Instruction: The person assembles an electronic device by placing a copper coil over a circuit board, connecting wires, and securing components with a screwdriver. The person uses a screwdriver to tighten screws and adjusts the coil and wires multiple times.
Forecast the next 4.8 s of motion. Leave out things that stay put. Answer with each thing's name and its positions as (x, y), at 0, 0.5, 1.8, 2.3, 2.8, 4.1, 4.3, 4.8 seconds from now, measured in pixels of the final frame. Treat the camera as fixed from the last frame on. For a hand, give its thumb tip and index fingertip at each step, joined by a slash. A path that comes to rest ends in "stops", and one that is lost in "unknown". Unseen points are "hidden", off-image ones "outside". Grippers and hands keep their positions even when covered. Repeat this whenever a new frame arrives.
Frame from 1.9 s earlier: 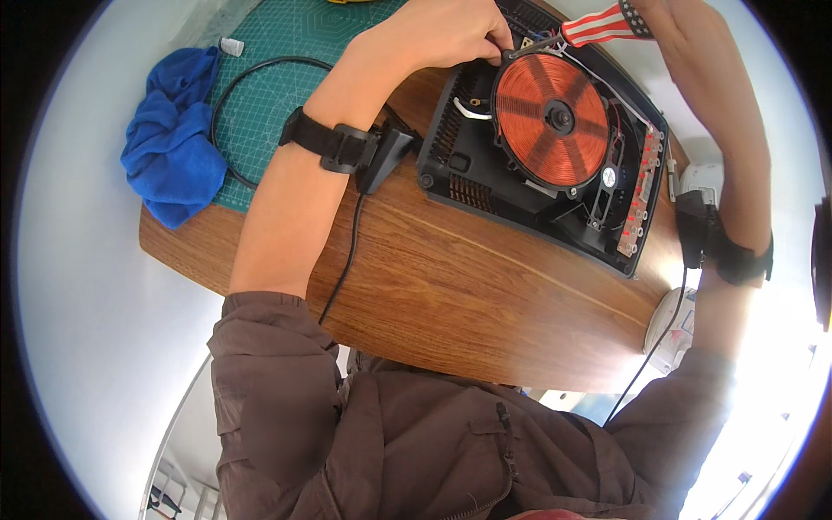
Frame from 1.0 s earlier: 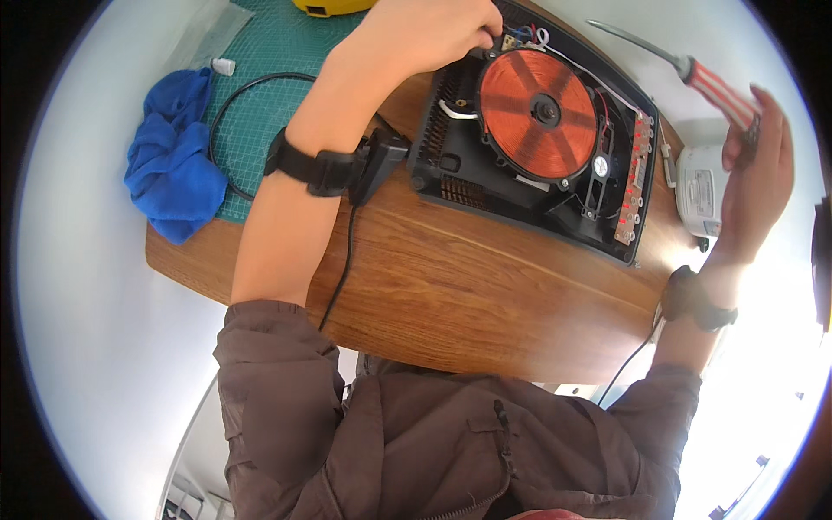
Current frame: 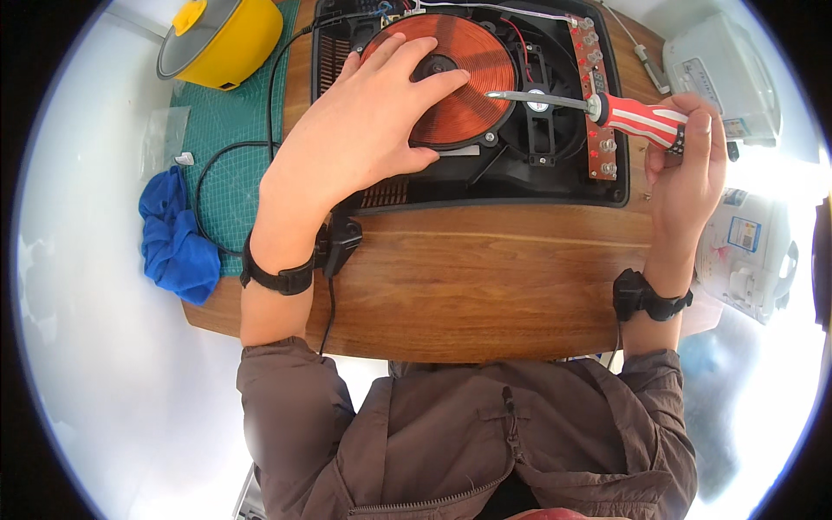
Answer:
flag-patterned screwdriver: (615, 112) (616, 137) (606, 133) (724, 139) (657, 143) (560, 138) (555, 117) (542, 102)
left hand: (416, 137)/(461, 71) (458, 143)/(494, 102) (472, 135)/(477, 127) (462, 135)/(473, 125) (463, 140)/(482, 124) (476, 143)/(496, 122) (477, 141)/(497, 119) (476, 132)/(485, 117)
right hand: (702, 109)/(670, 94) (697, 116)/(685, 110) (688, 121)/(679, 112) (785, 165)/(764, 155) (739, 139)/(731, 132) (584, 106)/(604, 83) (559, 90)/(591, 51) (593, 130)/(614, 87)

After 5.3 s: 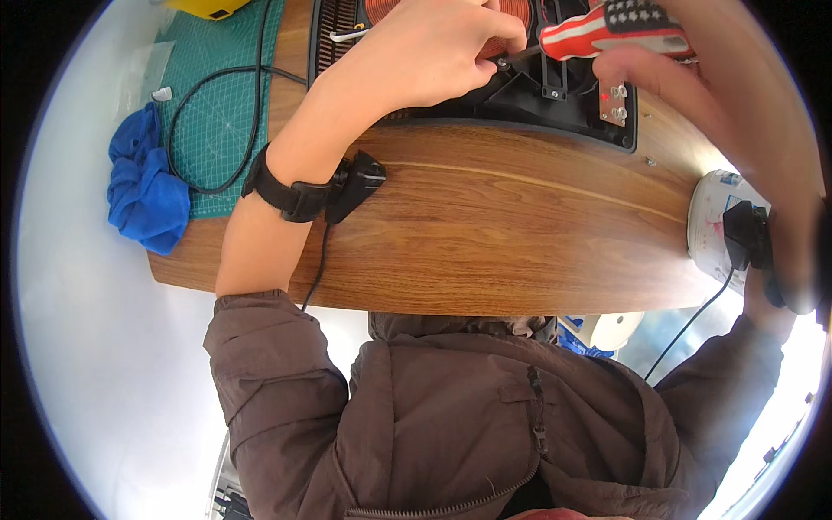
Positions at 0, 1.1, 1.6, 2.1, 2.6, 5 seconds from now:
flag-patterned screwdriver: (582, 35) (567, 24) (559, 10) (553, 8) (557, 11) hidden
left hand: (490, 58)/(509, 46) (490, 53)/(513, 26) (487, 54)/(508, 26) (488, 55)/(509, 27) (492, 57)/(515, 27) (458, 59)/(462, 38)
right hand: (634, 66)/(655, 28) (627, 1)/outside outside outside outside unknown

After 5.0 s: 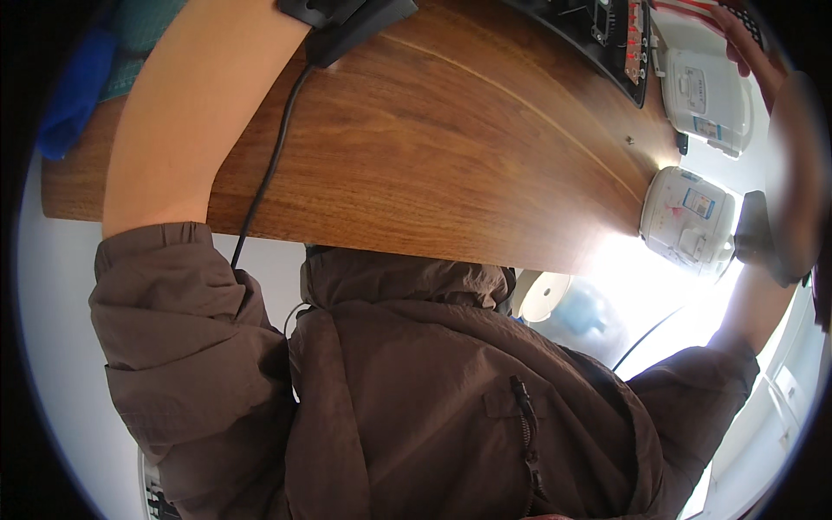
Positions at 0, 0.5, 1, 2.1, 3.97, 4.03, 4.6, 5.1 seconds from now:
flag-patterned screwdriver: hidden (691, 25) hidden (684, 74) (682, 76) (688, 78) (720, 65) (689, 54)
left hand: outside outside outside outside outside (558, 4)/outside outside outside

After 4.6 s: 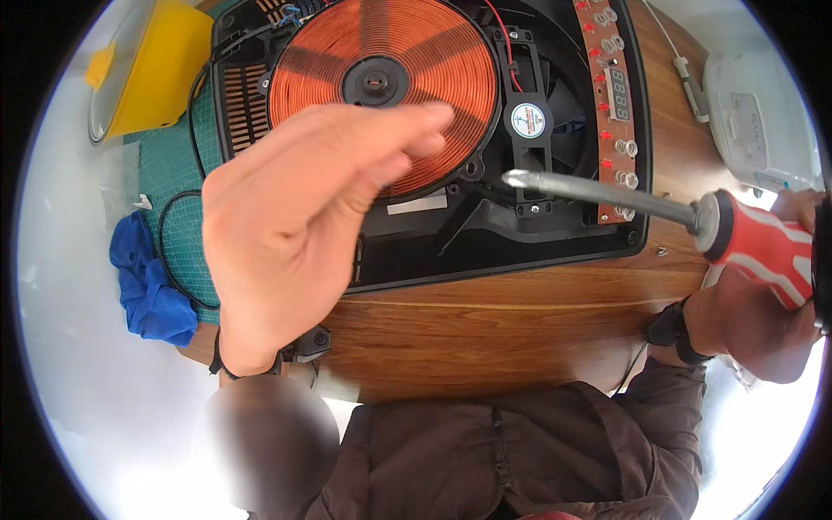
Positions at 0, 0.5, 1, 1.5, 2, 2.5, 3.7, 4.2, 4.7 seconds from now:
flag-patterned screwdriver: (728, 229) (685, 183) (757, 174) (768, 226) (776, 226) hidden (802, 208) hidden hidden
left hand: (402, 156)/(430, 122) (389, 164)/(417, 150) (487, 286)/(500, 273) (607, 308)/(617, 302) (632, 240)/(644, 236) (611, 260)/(642, 236) (611, 287)/(650, 257) (511, 255)/(550, 231) (446, 218)/(494, 176)

